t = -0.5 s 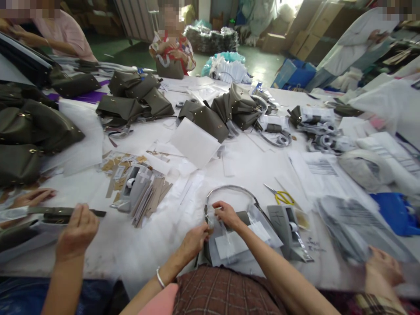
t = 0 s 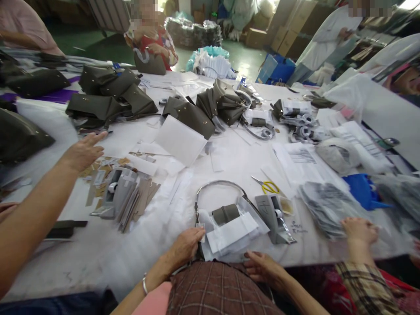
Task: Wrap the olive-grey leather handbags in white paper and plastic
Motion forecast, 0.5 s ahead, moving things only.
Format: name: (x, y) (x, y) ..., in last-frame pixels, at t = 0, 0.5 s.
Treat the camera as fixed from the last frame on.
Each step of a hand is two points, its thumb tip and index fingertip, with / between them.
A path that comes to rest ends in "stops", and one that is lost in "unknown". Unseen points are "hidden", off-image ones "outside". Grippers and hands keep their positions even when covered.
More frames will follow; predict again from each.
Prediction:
left hand: (196, 241)/(206, 236) (201, 234)/(199, 239)

